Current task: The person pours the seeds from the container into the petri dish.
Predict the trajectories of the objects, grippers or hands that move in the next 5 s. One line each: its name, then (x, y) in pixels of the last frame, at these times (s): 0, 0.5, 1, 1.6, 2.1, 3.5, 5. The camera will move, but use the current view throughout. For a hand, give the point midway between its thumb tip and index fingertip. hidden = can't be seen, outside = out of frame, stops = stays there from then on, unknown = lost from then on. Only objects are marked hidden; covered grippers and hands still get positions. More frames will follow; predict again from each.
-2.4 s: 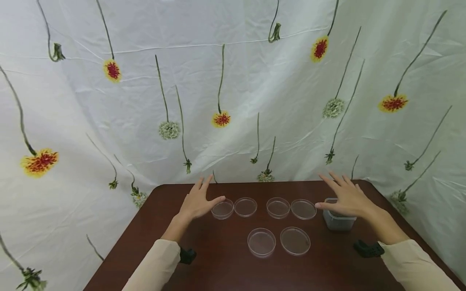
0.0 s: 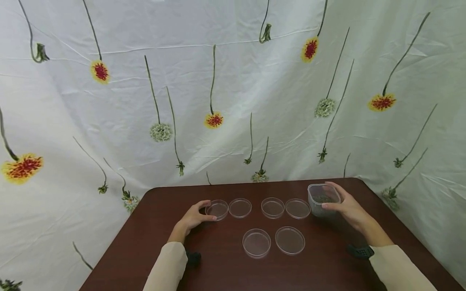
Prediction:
clear square plastic seed container: (323, 200) (302, 189) (281, 183) (258, 181) (244, 182) (226, 193) (222, 195)
right hand: (314, 192) (293, 181) (272, 175) (247, 176) (233, 179) (214, 191) (212, 196)

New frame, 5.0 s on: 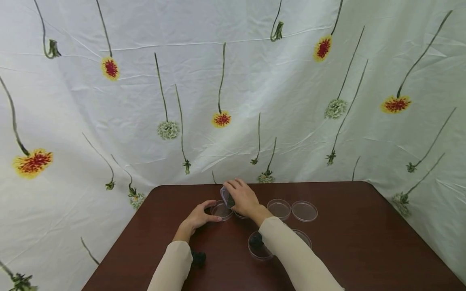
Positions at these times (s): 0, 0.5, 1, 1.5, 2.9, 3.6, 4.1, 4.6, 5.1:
clear square plastic seed container: (229, 196) (229, 196) (227, 195) (228, 193) (233, 191) (238, 186) (249, 179) (271, 177) (288, 176)
right hand: (218, 195) (217, 195) (216, 195) (216, 192) (224, 183) (229, 177) (242, 171) (262, 167) (279, 167)

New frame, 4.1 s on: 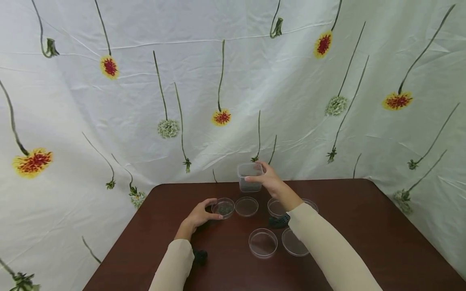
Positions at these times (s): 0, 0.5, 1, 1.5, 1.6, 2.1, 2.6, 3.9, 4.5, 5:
clear square plastic seed container: (250, 178) (272, 175) (289, 175) (308, 180) (312, 181) (328, 188) (343, 204) (345, 211) stops
right hand: (242, 169) (263, 165) (280, 165) (299, 169) (303, 171) (320, 179) (334, 195) (339, 198) (332, 183) (313, 175)

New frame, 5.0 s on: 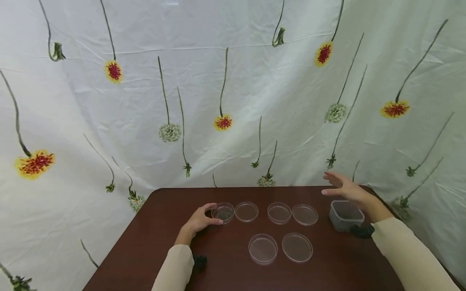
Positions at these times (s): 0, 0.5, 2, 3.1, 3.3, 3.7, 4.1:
clear round petri dish lid: (246, 212) (246, 212) (246, 212) (245, 210) (244, 208) (238, 206) (229, 207)
right hand: (313, 180) (284, 178) (236, 204) (238, 209) (235, 206) (226, 205) (218, 204)

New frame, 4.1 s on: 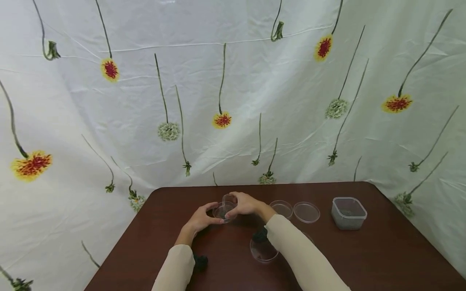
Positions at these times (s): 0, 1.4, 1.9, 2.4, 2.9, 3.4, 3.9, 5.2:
right hand: (219, 203) (218, 209) (217, 208) (219, 208) (222, 204) (235, 195) (252, 189) (278, 187)

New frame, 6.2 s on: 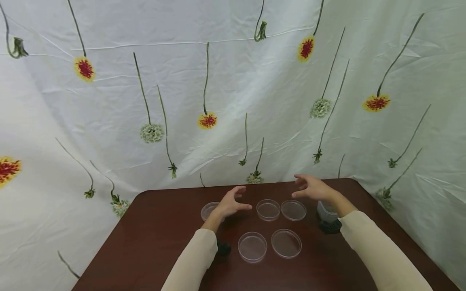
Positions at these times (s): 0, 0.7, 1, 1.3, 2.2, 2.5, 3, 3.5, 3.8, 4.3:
clear square plastic seed container: (330, 212) (330, 212) (330, 212) (330, 212) (334, 210) (334, 209) (325, 197) (306, 188) (296, 186) (286, 185)
left hand: (240, 196) (250, 203) (252, 206) stops
right hand: (283, 184) (297, 185) (306, 186) (316, 187) (324, 203) (325, 201) (315, 189) (296, 183) (285, 182) (275, 182)

